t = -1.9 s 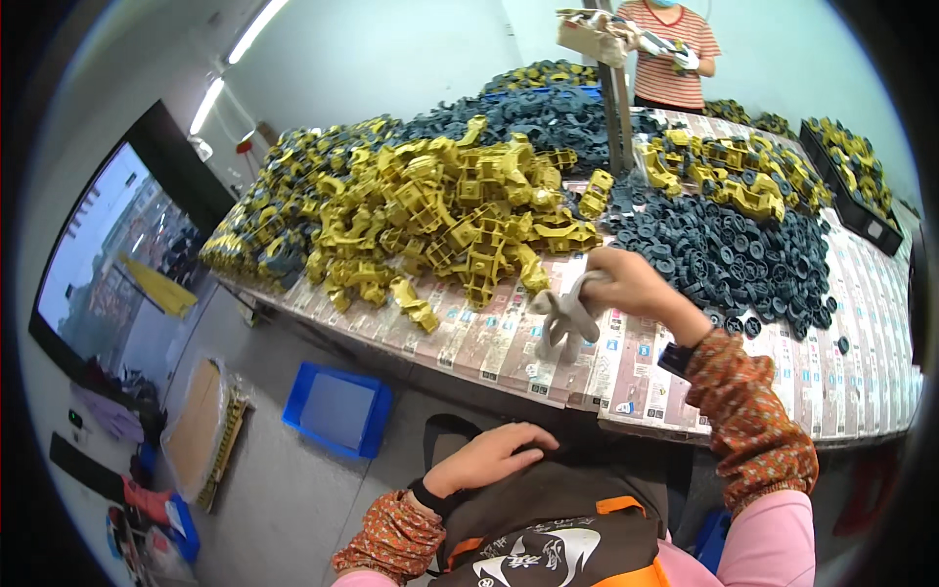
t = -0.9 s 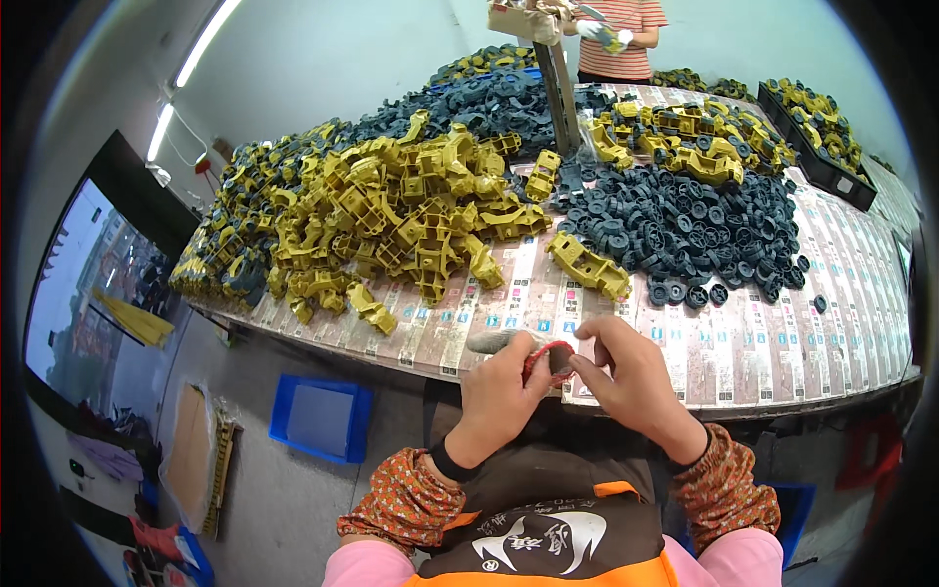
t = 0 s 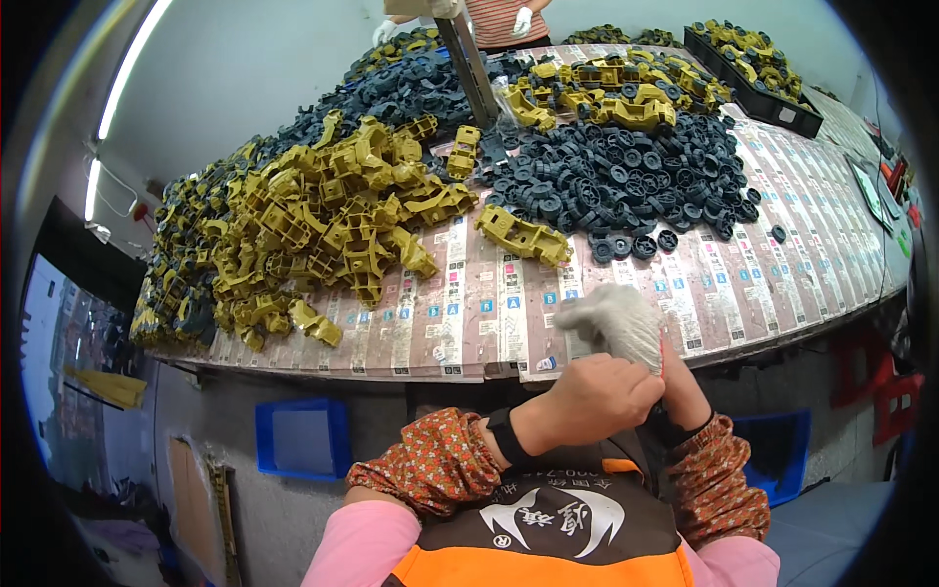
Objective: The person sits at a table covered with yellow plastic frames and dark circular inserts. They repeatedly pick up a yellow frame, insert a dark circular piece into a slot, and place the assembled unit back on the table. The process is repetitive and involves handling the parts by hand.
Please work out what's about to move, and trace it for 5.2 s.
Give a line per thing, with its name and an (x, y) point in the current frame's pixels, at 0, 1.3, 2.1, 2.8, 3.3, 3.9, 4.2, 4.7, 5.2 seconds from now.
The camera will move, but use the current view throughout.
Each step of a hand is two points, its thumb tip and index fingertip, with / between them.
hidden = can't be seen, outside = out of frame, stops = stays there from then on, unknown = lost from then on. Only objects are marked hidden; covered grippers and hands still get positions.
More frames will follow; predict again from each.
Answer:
grey knit work glove: (616, 323) (664, 266) (662, 276) hidden hidden hidden hidden hidden hidden
yellow plastic toy car frame: (522, 235) (522, 235) (522, 235) (511, 237) (469, 300) (529, 322) (520, 321) (498, 337) (497, 346)
dark plastic wheel: hidden hidden hidden hidden hidden hidden hidden (601, 244) (538, 307)
left hand: (646, 397)/(642, 394) (663, 350)/(648, 344) (647, 391)/(643, 378) (499, 300)/(510, 297) (479, 308)/(494, 292) (510, 339)/(511, 306) (516, 325)/(509, 298) (499, 308)/(500, 296) (493, 316)/(503, 302)
right hand: (614, 306)/(580, 309) (627, 221)/(667, 183) (656, 215)/(663, 184) (538, 270)/(545, 233) (516, 350)/(510, 332) (549, 348)/(543, 294) (552, 340)/(560, 309) (605, 265)/(608, 251) (539, 321)/(540, 301)

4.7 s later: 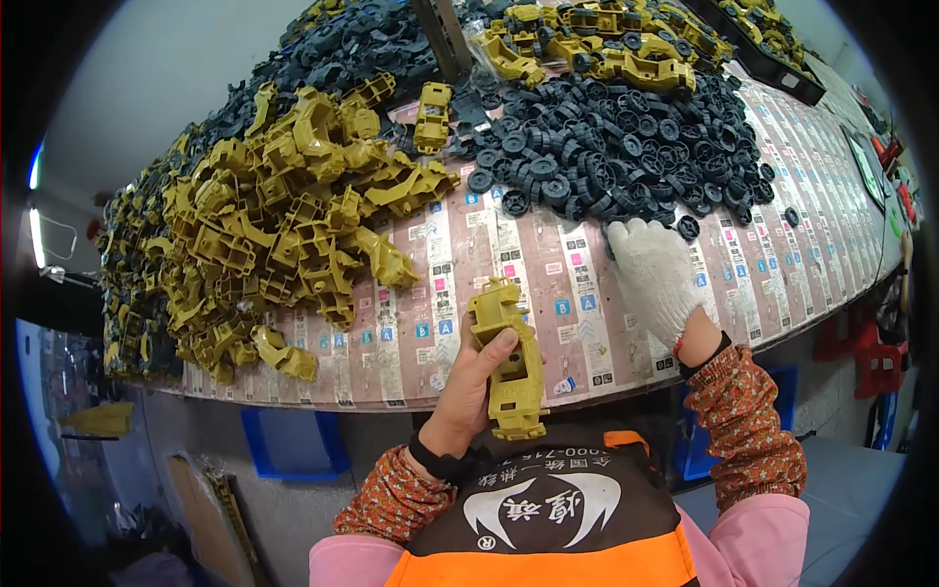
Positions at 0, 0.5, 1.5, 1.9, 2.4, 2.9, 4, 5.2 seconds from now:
yellow plastic toy car frame: (508, 360) (511, 375) (536, 379) (538, 374) (486, 346) (471, 339) (460, 345) hidden
dark plastic wheel: (616, 232) (557, 328) (566, 357) (562, 344) (492, 294) (471, 284) hidden hidden
dark plastic wheel: hidden (623, 274) (623, 274) (623, 274) (563, 350) (537, 376) hidden hidden
left hand: (509, 331)/(502, 305) (506, 348)/(507, 313) (562, 400)/(517, 326) (551, 361)/(521, 305) (454, 313)/(493, 310) (443, 315)/(469, 302) (494, 352)/(405, 299) (396, 330)/(400, 312)
right hand: (621, 257)/(625, 241) (562, 349)/(557, 316) (575, 382)/(565, 333) (616, 318)/(604, 290) (571, 370)/(554, 337) (552, 392)/(538, 353) (528, 422)/(530, 341) (562, 102)/(557, 102)

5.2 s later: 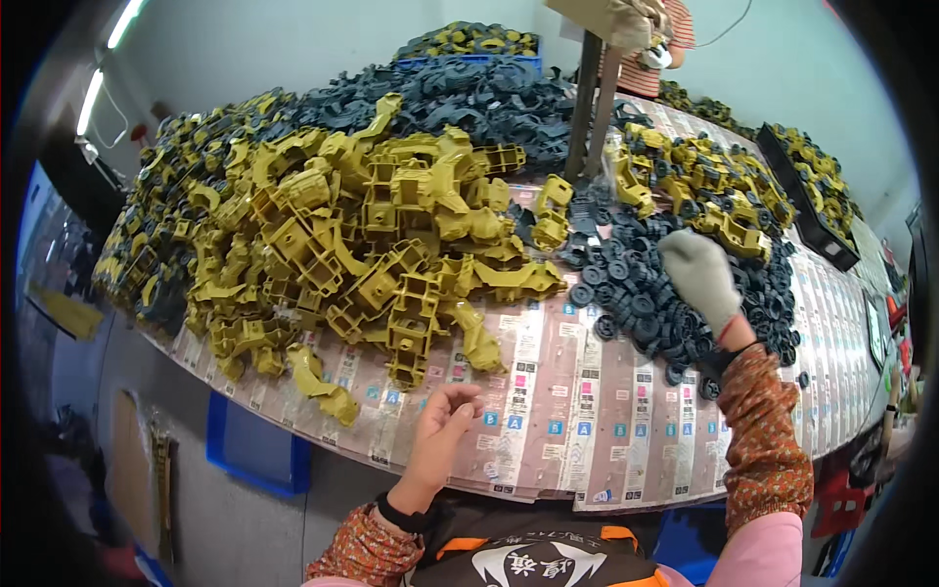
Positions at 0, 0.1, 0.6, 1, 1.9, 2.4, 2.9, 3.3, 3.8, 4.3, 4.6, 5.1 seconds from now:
yellow plastic toy car frame: (552, 213) (552, 213) (560, 226) (547, 240) (513, 421) (499, 448) (533, 462) (544, 460) (556, 468) (540, 457) (536, 459) (552, 459)
dark plastic wheel: hidden hidden hidden hidden (604, 326) (591, 369) (573, 420) (579, 432) (602, 456) (565, 408) (558, 411) (567, 405)
dark plastic wheel: hidden hidden hidden hidden hidden hidden hidden hidden hidden (691, 348) (693, 384) (649, 437)
left hand: (464, 411)/(471, 395) (475, 401)/(482, 384) (476, 413)/(483, 396) (519, 412)/(527, 394) (509, 394)/(518, 378) (489, 419)/(509, 414) (553, 462)/(527, 416) (561, 468)/(532, 414) (561, 484)/(546, 429) (559, 446)/(545, 419) (554, 447)/(543, 425) (557, 438)/(563, 426)
right hand: (669, 249)/(663, 246) (593, 250)/(589, 234) (586, 233)/(583, 225) (558, 266)/(568, 243) (621, 321)/(618, 315) (593, 380)/(588, 363) (576, 435)/(575, 403) (586, 453)/(589, 418) (601, 470)/(602, 436) (695, 351)/(700, 341) (695, 387)/(696, 381) (650, 448)/(653, 424)

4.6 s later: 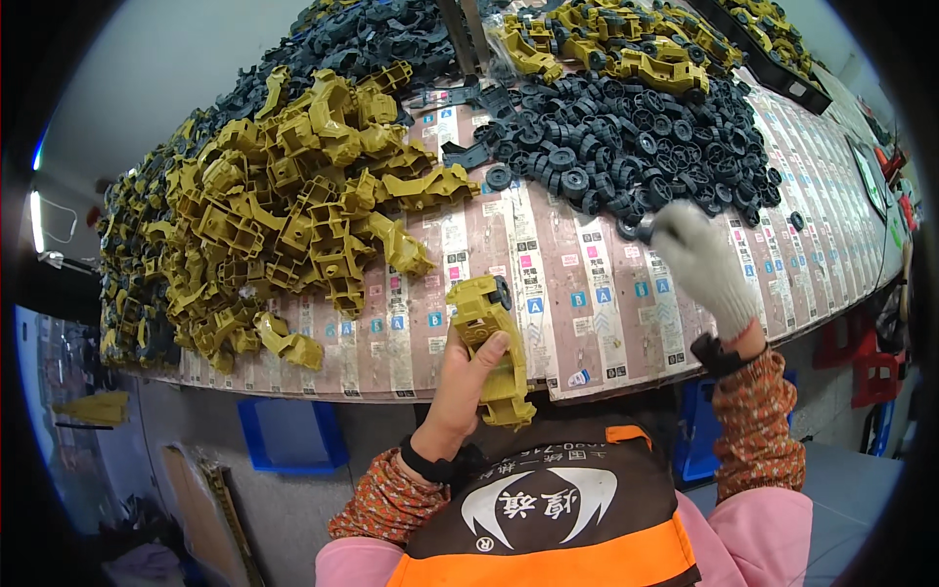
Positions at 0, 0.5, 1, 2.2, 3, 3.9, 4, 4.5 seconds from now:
yellow plastic toy car frame: (491, 349) (504, 345) (495, 338) (454, 311) (422, 344) (441, 368) stops
dark plastic wheel: (502, 292) (506, 283) (485, 273) (446, 252) (418, 299) (443, 336) stops
dark plastic wheel: (656, 235) (621, 303) (556, 359) (504, 338) (462, 364) (478, 377) stops
clear plastic bag: hidden hidden hidden hidden (489, 51) (485, 61) (485, 61) (495, 70)
left hand: (504, 332)/(495, 312) (501, 320)/(512, 308) (477, 311)/(494, 300) (451, 295)/(442, 278) (421, 333)/(415, 319) (450, 367)/(432, 340) (449, 367)/(431, 340) (449, 373)/(432, 352)
right hand: (659, 236)/(660, 231) (626, 316)/(621, 288) (566, 376)/(550, 336) (648, 230)/(655, 223) (611, 109)/(611, 107) (549, 72)/(543, 75) (547, 67)/(540, 71) (510, 52)/(512, 51)

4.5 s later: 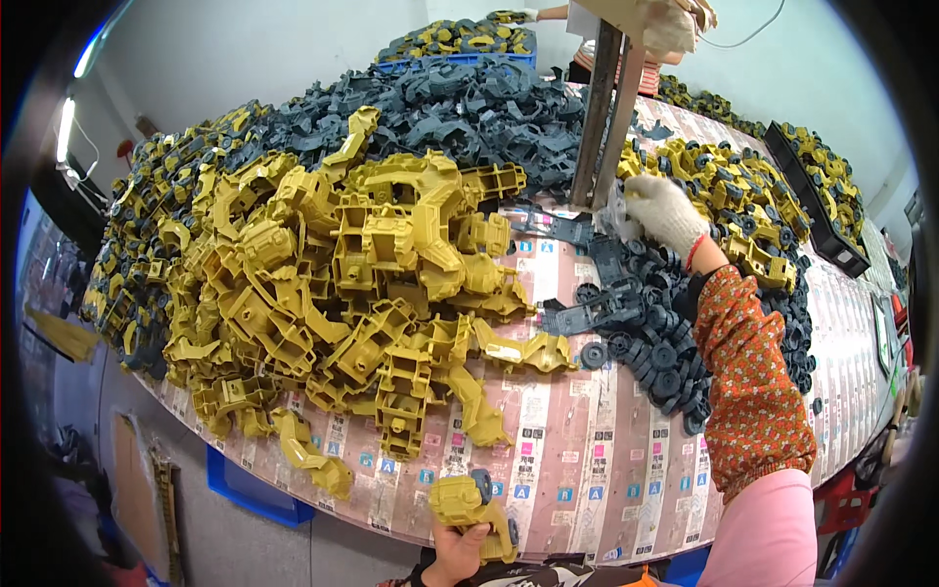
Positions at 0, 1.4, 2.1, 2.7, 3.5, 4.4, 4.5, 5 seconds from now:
yellow plastic toy car frame: (474, 515) (572, 556) (580, 555) (587, 557) (600, 550) (566, 530) stops
dark plastic wheel: hidden (623, 493) (630, 522) (625, 531) (633, 516) (593, 489) stops
left hand: (485, 523)/(467, 493) (579, 521)/(596, 506) (586, 546)/(582, 490) (613, 561)/(585, 495) (617, 546)/(604, 484) (575, 511)/(571, 480) stops
right hand: (631, 196)/(629, 190) (623, 509)/(632, 477) (633, 542)/(624, 512) (623, 551)/(629, 514) (730, 459)/(729, 450) (716, 470)/(714, 457) (706, 480)/(704, 467) (695, 512)/(700, 501)

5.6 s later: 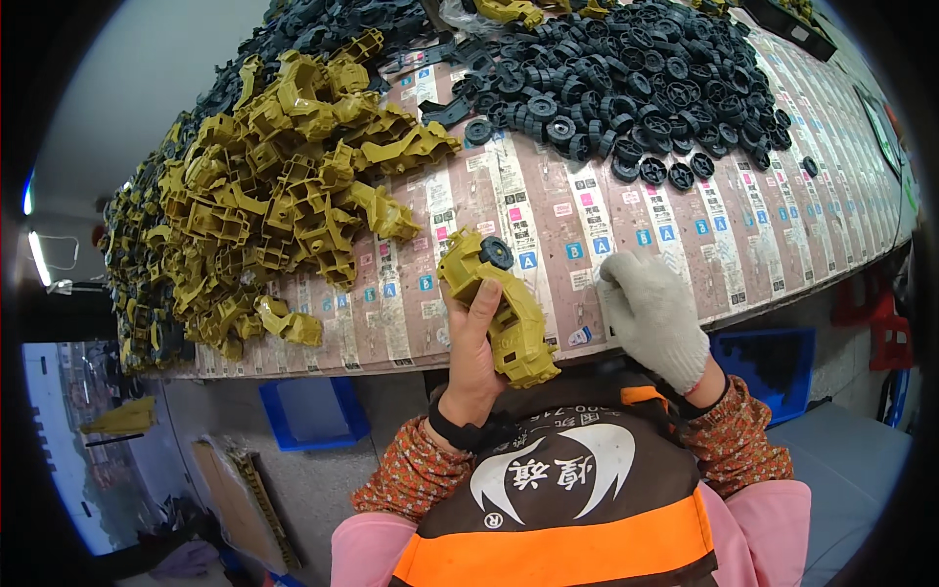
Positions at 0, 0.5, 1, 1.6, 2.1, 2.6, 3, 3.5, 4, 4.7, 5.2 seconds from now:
yellow plastic toy car frame: (499, 308) (475, 305) (477, 308) (498, 302) (485, 296) (491, 298) (512, 216) outside hidden hidden hidden
yellow plastic toy car frame: (409, 148) (409, 148) (409, 148) (409, 148) (409, 148) (409, 148) (409, 148) (409, 148) (432, 151) (531, 257) (505, 276)
dark plastic wheel: (496, 252) (475, 253) (480, 256) (493, 237) (481, 237) (497, 237) hidden hidden hidden hidden hidden
left hand: (486, 283)/(486, 263) (461, 281)/(465, 266) (466, 286)/(468, 269) (484, 275)/(489, 257) (498, 278)/(431, 240) (537, 302)/(410, 248) (522, 214)/(440, 171) (381, 227)/(365, 202) (423, 154)/(416, 133) (508, 273)/(517, 269) (477, 272)/(467, 224)
right hand: (618, 287)/(616, 278) (641, 383)/(652, 375) (611, 379)/(613, 376) (572, 341)/(572, 316) (575, 350)/(570, 320) (582, 355)/(566, 319) (539, 314)/(558, 226) outside (551, 119)/(547, 107) (544, 120)/(554, 104) (548, 205)/(553, 195)

